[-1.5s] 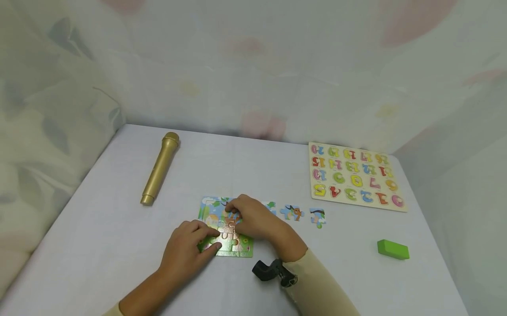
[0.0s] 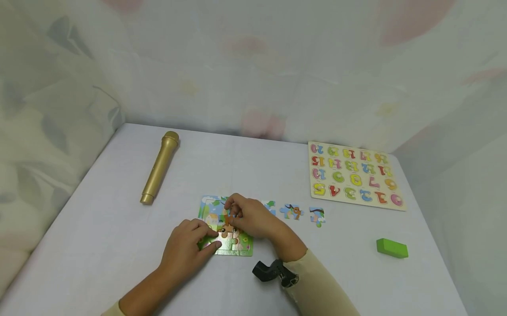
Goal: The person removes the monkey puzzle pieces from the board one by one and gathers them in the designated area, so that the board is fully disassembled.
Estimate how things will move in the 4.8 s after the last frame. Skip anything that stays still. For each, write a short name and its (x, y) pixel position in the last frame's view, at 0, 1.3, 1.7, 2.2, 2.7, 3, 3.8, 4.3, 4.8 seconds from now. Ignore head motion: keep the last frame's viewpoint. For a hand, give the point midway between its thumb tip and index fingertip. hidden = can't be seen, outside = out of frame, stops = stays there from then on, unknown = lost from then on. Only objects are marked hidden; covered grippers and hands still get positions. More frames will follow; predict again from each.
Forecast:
jigsaw piece with monkey face and arm: (227, 226) (246, 224) (275, 224) (290, 234) (292, 236) (293, 235) stops
right hand: (221, 216) (247, 209) (274, 211) (288, 225) (289, 229) (290, 229) (296, 215) (265, 211) (237, 217)

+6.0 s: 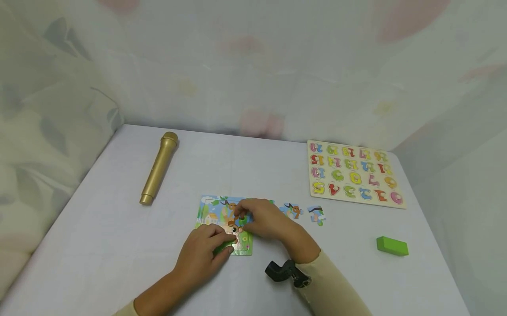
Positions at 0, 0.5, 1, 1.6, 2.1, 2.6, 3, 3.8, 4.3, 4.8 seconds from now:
jigsaw piece with monkey eye and blue sky: (239, 224) (238, 224) (239, 225) (264, 227) (292, 231) (317, 238) stops
right hand: (233, 222) (232, 220) (234, 218) (259, 221) (287, 225) (312, 233) (313, 234) (312, 234) (307, 231) (269, 230)

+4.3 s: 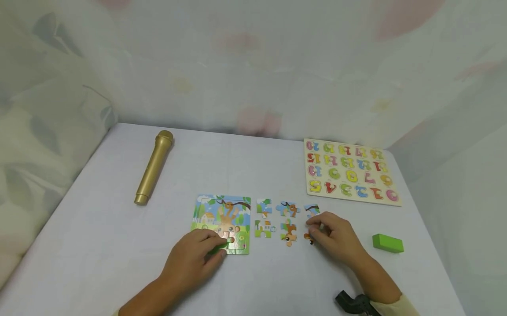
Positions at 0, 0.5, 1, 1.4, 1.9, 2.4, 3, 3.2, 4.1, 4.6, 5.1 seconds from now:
green corner jigsaw piece with flowers: (204, 228) (204, 228) (204, 228) (204, 228) (200, 239) (200, 239) (200, 240) (200, 241) (204, 237) (205, 234) (223, 230)
left hand: (220, 250) (198, 243) (189, 243) stops
right hand: (304, 229) (265, 228) (221, 226) (200, 233) (203, 234) (205, 234) (204, 232) (203, 233) (202, 227) (205, 224) (223, 220)

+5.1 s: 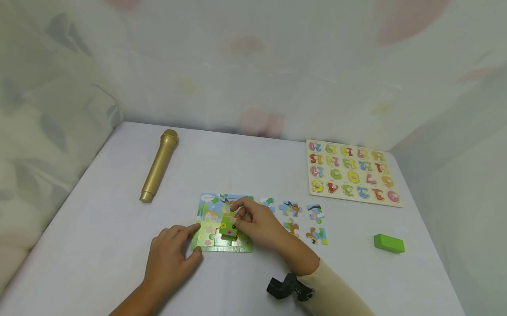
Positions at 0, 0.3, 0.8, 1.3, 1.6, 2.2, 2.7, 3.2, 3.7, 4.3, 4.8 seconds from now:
green corner jigsaw piece with flowers: (228, 227) (242, 229) (263, 240) (266, 251) (266, 253) (265, 254) (264, 258) stops
left hand: (192, 238) (192, 238) (192, 238) (191, 238) (192, 238) (191, 239) (192, 240) (204, 239) stops
right hand: (227, 218) (242, 221) (260, 233) (265, 244) (264, 245) (264, 248) (261, 238) (233, 230) (211, 232) (218, 235) (218, 233)

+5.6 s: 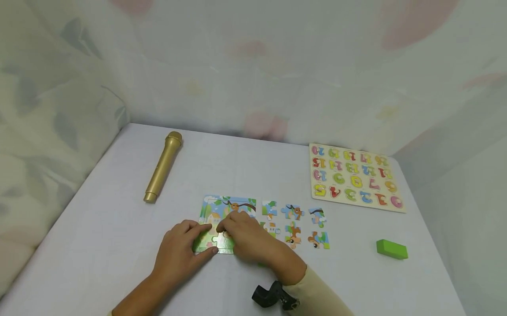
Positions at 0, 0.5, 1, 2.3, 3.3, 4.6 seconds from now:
green edge jigsaw piece with pink flower: (224, 241) (224, 241) (225, 240) (245, 227) (286, 253) (292, 266)
right hand: (218, 235) (221, 236) (215, 238) (237, 216) (279, 247) (287, 263)

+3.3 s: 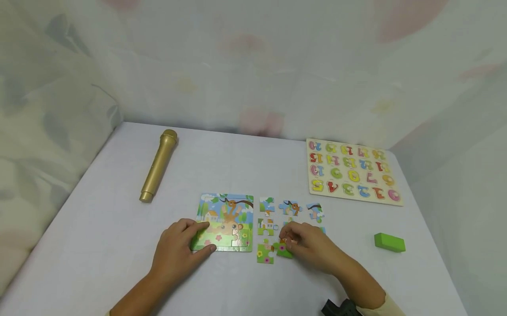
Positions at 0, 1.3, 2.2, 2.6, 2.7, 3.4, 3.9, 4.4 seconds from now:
green edge jigsaw piece with pink flower: (284, 250) (290, 262) stops
left hand: (205, 239) (205, 239) (208, 237) (216, 237) (219, 237) stops
right hand: (277, 244) (285, 259) (278, 243) (258, 230) (255, 226) (232, 234) stops

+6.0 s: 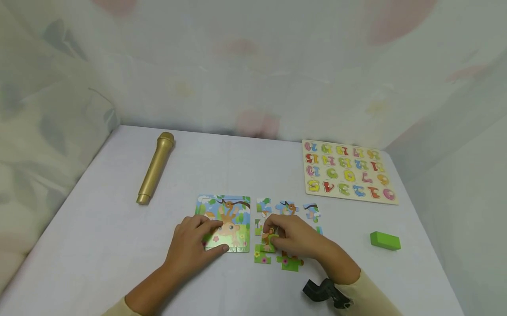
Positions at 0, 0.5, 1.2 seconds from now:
green corner jigsaw piece with monkey tail: (270, 242) (292, 244) (319, 258)
right hand: (263, 238) (286, 240) (312, 257)

